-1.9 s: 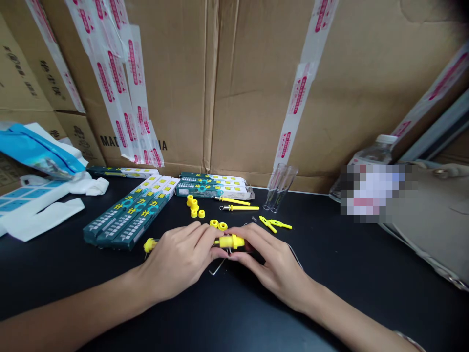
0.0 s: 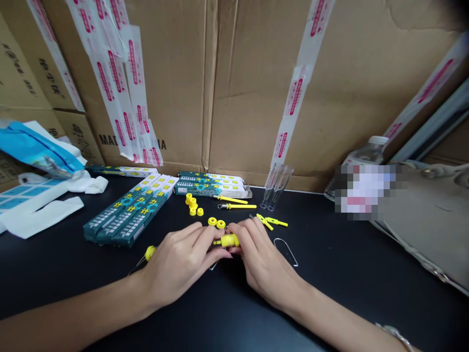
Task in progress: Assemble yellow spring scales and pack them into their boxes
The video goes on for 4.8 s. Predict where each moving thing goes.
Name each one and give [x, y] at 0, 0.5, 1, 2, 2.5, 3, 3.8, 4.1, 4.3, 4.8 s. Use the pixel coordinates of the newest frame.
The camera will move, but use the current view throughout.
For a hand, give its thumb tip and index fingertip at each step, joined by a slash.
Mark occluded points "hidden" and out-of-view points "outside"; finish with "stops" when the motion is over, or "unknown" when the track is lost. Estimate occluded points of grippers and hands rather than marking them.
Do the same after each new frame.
assembled yellow spring scale: [217, 242] [218, 222] [223, 223] [229, 216] [230, 209] [231, 207] [234, 217] [233, 215] [236, 217] [245, 219]
left hand: [227, 249]/[221, 242] [213, 229]/[204, 226] [202, 231]/[203, 209] [188, 209]/[193, 207] [183, 199]/[189, 200] [198, 216]/[203, 201] [214, 242]/[213, 233] [212, 232]/[210, 226] [214, 240]/[214, 232] [218, 250]/[217, 235]
right hand: [242, 244]/[222, 236] [255, 221]/[247, 207] [253, 232]/[247, 218] [262, 218]/[262, 215] [272, 217]/[268, 212] [270, 216]/[260, 203] [270, 197]/[261, 189] [264, 201]/[254, 193] [267, 199]/[260, 186] [261, 205]/[238, 202]

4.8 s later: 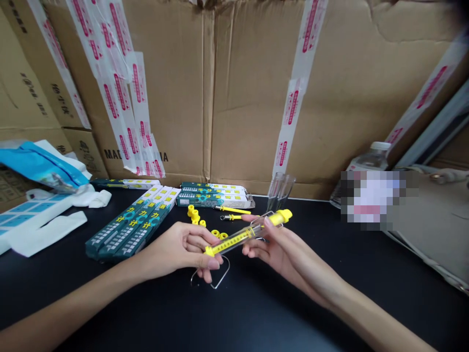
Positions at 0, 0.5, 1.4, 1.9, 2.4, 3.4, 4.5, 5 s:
assembled yellow spring scale: [248, 234] [253, 236] [305, 201] [316, 198] [317, 198] [311, 200] [291, 222] [302, 213]
long green and white box: [215, 202] [215, 202] [215, 202] [216, 200] [216, 200] [213, 248] [209, 261] [203, 249]
left hand: [221, 267]/[220, 250] [238, 280]/[227, 253] [239, 208]/[240, 191] [237, 202]/[239, 193] [241, 202]/[239, 194] [209, 247]/[238, 224] [208, 262]/[230, 237] [203, 250]/[222, 225]
right hand: [263, 219]/[240, 215] [250, 232]/[237, 231] [314, 192]/[288, 196] [324, 188]/[302, 191] [324, 187]/[304, 191] [322, 186]/[299, 195] [307, 207]/[282, 213] [309, 201]/[291, 209]

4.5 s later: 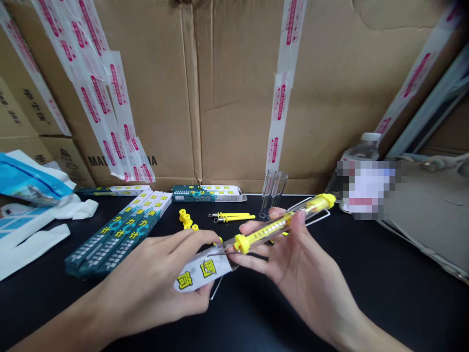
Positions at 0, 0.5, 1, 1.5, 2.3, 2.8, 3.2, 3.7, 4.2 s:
assembled yellow spring scale: [284, 224] [295, 213] [277, 225] [265, 230] [242, 240] [247, 246] [242, 252] [233, 253] hidden
long green and white box: [192, 277] [185, 263] [194, 277] [191, 274] [191, 268] [193, 274] stops
left hand: [198, 272]/[220, 244] [192, 259]/[211, 231] [204, 272]/[226, 247] [202, 270]/[222, 245] [202, 264]/[222, 240] [203, 267]/[224, 244] [202, 269]/[223, 245] [204, 266]/[223, 242] [202, 272]/[226, 244]
right hand: [299, 207]/[273, 215] [301, 200]/[283, 209] [276, 218]/[260, 224] [265, 223]/[244, 229] [252, 229]/[237, 232] [235, 254]/[234, 234] [233, 252]/[226, 230] [234, 250]/[229, 244] [230, 256]/[228, 253]

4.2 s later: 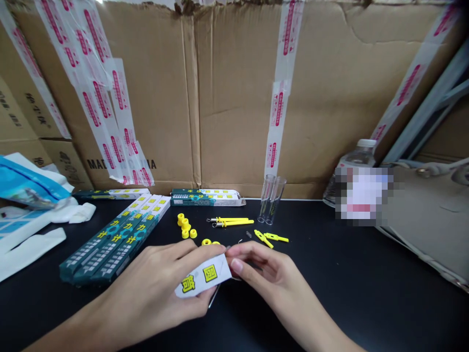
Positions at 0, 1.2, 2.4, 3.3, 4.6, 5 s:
long green and white box: [192, 281] [190, 278] [167, 300] [196, 245] [115, 225] [120, 216]
left hand: [200, 279]/[225, 250] [199, 280]/[221, 254] [208, 258]/[215, 237] [176, 224]/[197, 222] [128, 216]/[122, 206] [129, 214]/[124, 204]
right hand: [228, 262]/[226, 260] [232, 261]/[223, 245] [244, 241]/[247, 249] [258, 226]/[251, 219] [242, 264]/[228, 235] [238, 276]/[214, 257]

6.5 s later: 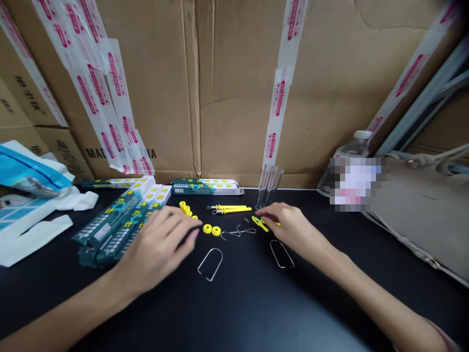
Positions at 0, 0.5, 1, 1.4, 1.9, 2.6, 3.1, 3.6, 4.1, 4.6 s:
yellow scale rod with spring: [231, 210] [231, 210] [225, 213] [226, 218] [219, 239] [200, 242] [189, 239] [186, 237] [197, 235] [205, 221]
yellow ring cap: [216, 231] [216, 231] [216, 231] [216, 231] [216, 231] [216, 231] [216, 231] [216, 231] [221, 232] [224, 236]
left hand: [193, 231]/[202, 224] [206, 238]/[212, 245] [214, 215]/[217, 226] [210, 215]/[214, 225] [221, 226]/[224, 224] [205, 208]/[206, 225] [197, 204]/[203, 220] [192, 204]/[201, 219] [204, 210]/[207, 211] [203, 209]/[198, 207]
right hand: [266, 216]/[256, 215] [247, 214]/[240, 209] [234, 215]/[234, 215] [237, 212]/[236, 215] [223, 239]/[219, 235] [265, 211]/[256, 211] [241, 236]/[241, 239] [238, 231]/[233, 226] [222, 235]/[218, 230] [223, 240]/[218, 235]

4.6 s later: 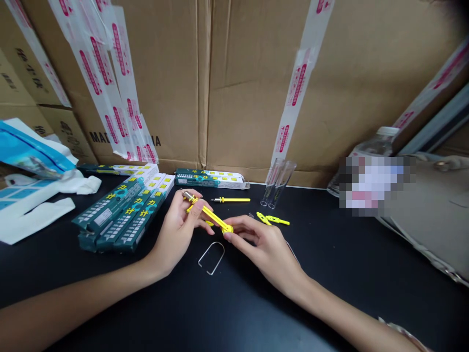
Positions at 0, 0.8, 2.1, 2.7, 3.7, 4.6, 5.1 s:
yellow ring cap: [227, 230] [228, 230] [193, 201] stops
small metal hook: [252, 225] [252, 225] [252, 225] [248, 224] [222, 237] [222, 235] [221, 232]
left hand: [207, 200]/[202, 197] [225, 224]/[217, 207] [209, 199]/[203, 204] [221, 210]/[206, 198] [218, 211]/[206, 201] [215, 208]/[204, 199] [214, 206]/[201, 198]
right hand: [226, 233]/[221, 227] [222, 236]/[225, 224] [259, 216]/[252, 215] [258, 222]/[262, 231] [218, 248]/[222, 252] [229, 232]/[223, 226] [223, 240]/[222, 234]

